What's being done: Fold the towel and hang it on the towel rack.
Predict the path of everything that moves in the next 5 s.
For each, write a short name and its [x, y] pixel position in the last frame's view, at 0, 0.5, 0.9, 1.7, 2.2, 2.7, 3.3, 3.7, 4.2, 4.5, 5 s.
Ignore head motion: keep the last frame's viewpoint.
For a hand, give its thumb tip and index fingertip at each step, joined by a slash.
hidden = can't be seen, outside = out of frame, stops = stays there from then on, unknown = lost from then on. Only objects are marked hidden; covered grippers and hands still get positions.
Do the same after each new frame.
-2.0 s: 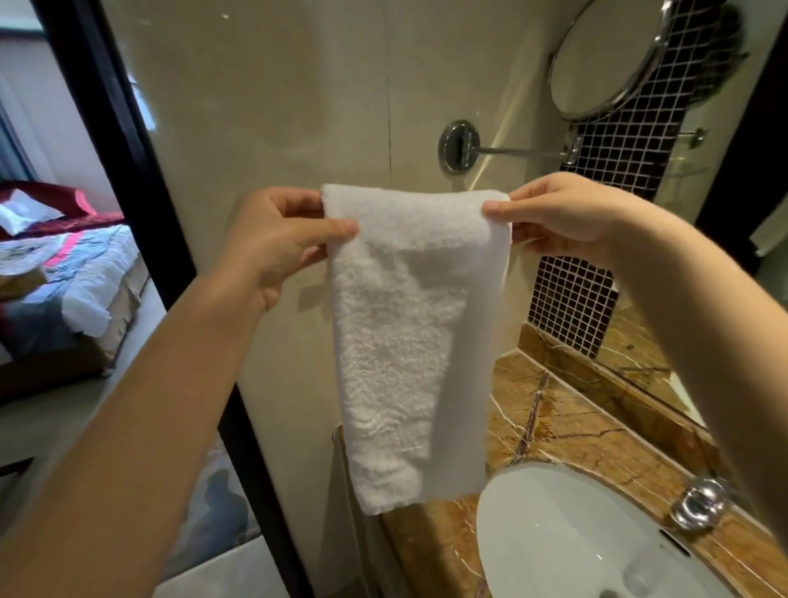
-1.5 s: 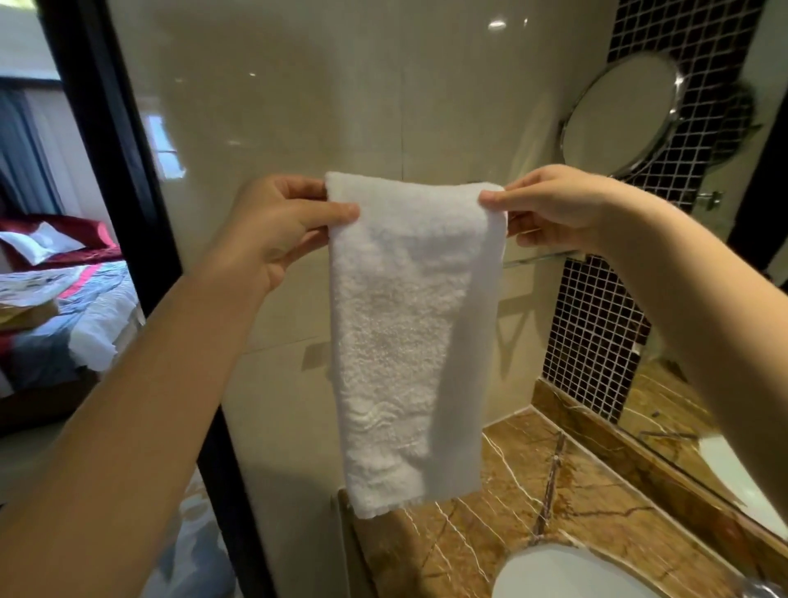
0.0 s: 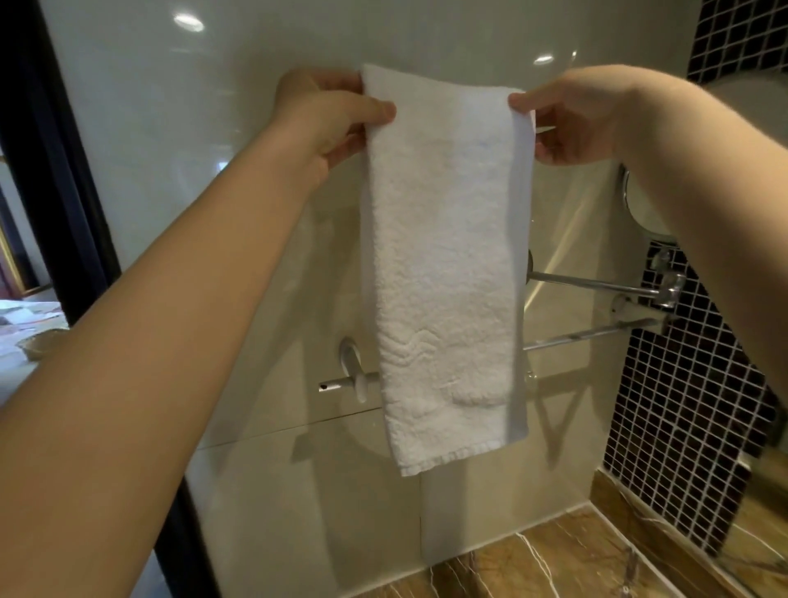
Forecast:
white hand towel: [449, 269] [426, 321] [422, 369] [423, 427] [434, 447] [435, 452] [436, 451] [433, 446] stops
left hand: [392, 119]/[387, 96] [377, 202]/[373, 184] [370, 267]/[365, 253] [373, 346]/[355, 340] [385, 357]/[363, 352] [413, 367]/[410, 355] [380, 420]/[370, 426] [392, 409]/[394, 409] [387, 400]/[387, 421] [388, 398]/[378, 419] [394, 433]/[387, 453]
right hand: [506, 109]/[506, 114] [476, 190]/[479, 195] [460, 248]/[461, 253] [453, 323]/[459, 330] [455, 336]/[473, 341] [447, 345]/[443, 342] [493, 375]/[500, 375] [479, 384]/[484, 382] [473, 390]/[465, 387] [471, 388]/[466, 391] [469, 418]/[470, 426]

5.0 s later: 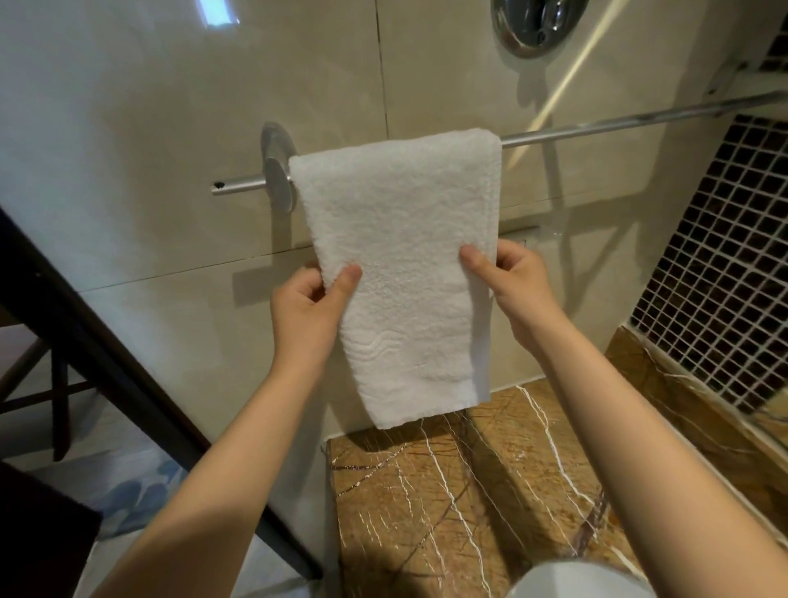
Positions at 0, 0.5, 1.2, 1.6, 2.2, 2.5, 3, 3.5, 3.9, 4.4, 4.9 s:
white hand towel: [406, 276] [403, 273] [401, 268] [404, 270] [408, 259] [414, 258] [408, 261] [404, 260] [403, 253] stops
left hand: [352, 267]/[346, 293] [364, 299]/[356, 308] [382, 348]/[373, 346] [384, 355]/[377, 354] [385, 404]/[372, 417] [391, 415]/[378, 415] [394, 424]/[386, 414] [390, 423]/[380, 423] [380, 424]/[360, 405] [375, 432]/[363, 413] [285, 276]/[291, 257]
right hand: [460, 249]/[460, 259] [462, 278]/[457, 288] [461, 330]/[457, 327] [461, 347]/[458, 340] [455, 384]/[458, 395] [458, 382]/[457, 386] [456, 381]/[457, 382] [458, 382]/[462, 396] [411, 425]/[431, 411] [369, 424]/[368, 417] [372, 426]/[375, 422]

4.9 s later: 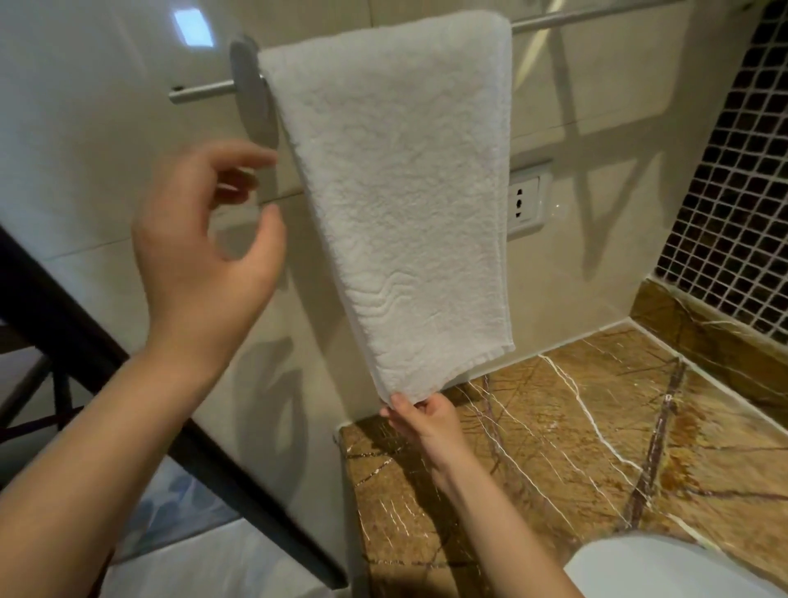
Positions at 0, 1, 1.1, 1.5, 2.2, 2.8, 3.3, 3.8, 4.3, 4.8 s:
white hand towel: [404, 203] [413, 225] [413, 226] [418, 222] [468, 209] [536, 191] [567, 176] [608, 156] [649, 145] [674, 137]
left hand: [268, 196]/[268, 148] [299, 71]/[306, 50] [296, 70]/[305, 48] [311, 71]/[313, 46] [391, 52]/[404, 34] [489, 34]/[504, 17] [543, 24]/[555, 7] [610, 1]/outside outside outside
right hand: [387, 399]/[390, 396] [390, 411]/[391, 400] [390, 411]/[392, 402] [396, 406]/[395, 396] [436, 390]/[434, 380] [494, 370]/[493, 359] [519, 349]/[520, 340] [545, 329]/[545, 323] [575, 321]/[575, 317] [592, 315]/[591, 313]

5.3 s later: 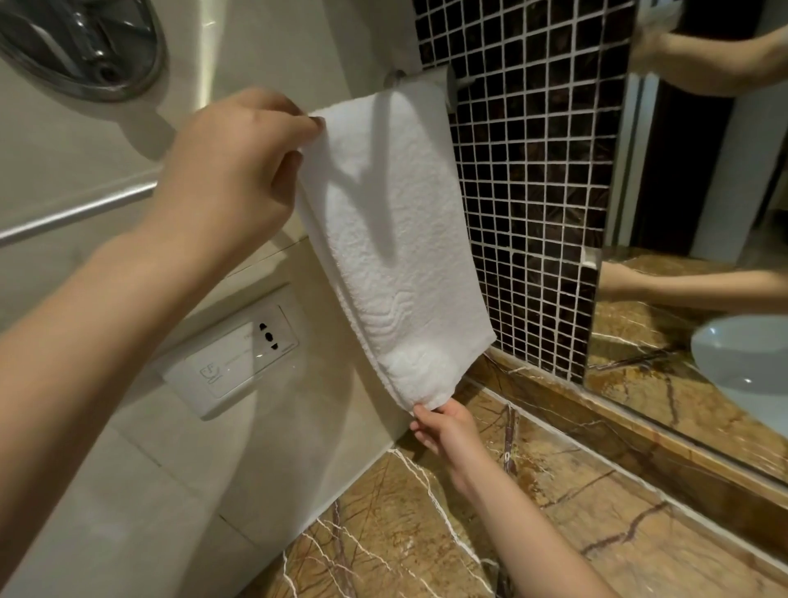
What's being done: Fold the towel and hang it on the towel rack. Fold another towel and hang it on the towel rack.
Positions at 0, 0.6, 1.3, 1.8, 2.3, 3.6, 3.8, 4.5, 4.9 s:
white hand towel: [394, 240] [392, 237] [327, 225] stops
left hand: [284, 137]/[310, 122] [271, 129]/[291, 131] [211, 177]/[237, 119] unknown
right hand: [410, 413]/[407, 407] [405, 410]/[403, 403] [360, 243]/[416, 142] [519, 475]/[771, 157] unknown

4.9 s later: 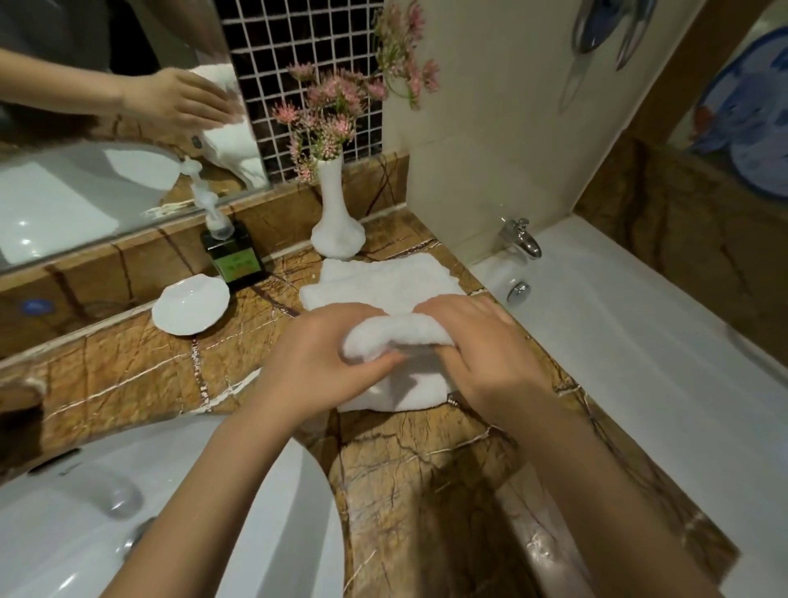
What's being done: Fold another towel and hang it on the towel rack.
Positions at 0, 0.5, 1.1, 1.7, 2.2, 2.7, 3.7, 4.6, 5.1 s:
white hand towel: [394, 339] [395, 322] [108, 537] outside outside outside outside outside outside
left hand: [403, 350]/[396, 331] [369, 311]/[372, 279] outside/[34, 390] outside outside outside outside outside outside
right hand: [443, 338]/[411, 309] [443, 226]/[443, 204] [178, 494]/[163, 410] outside outside outside outside outside outside

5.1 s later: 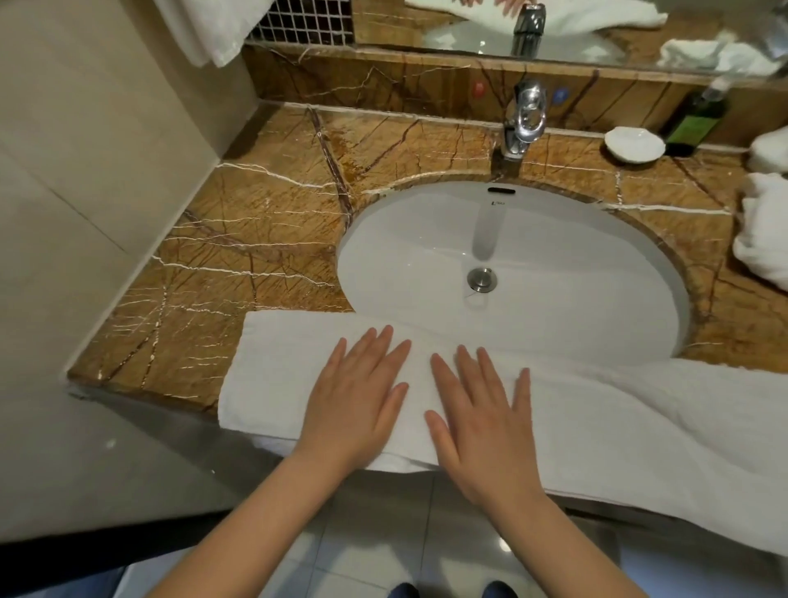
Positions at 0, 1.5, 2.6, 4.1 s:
white hand towel: [548, 422] [486, 413] [512, 410] [587, 417]
left hand: [402, 380]/[406, 340] [700, 510]/[722, 469] [687, 441]/[682, 396] outside
right hand: [432, 409]/[441, 363] [750, 396]/[737, 391] [726, 361]/[738, 363] outside

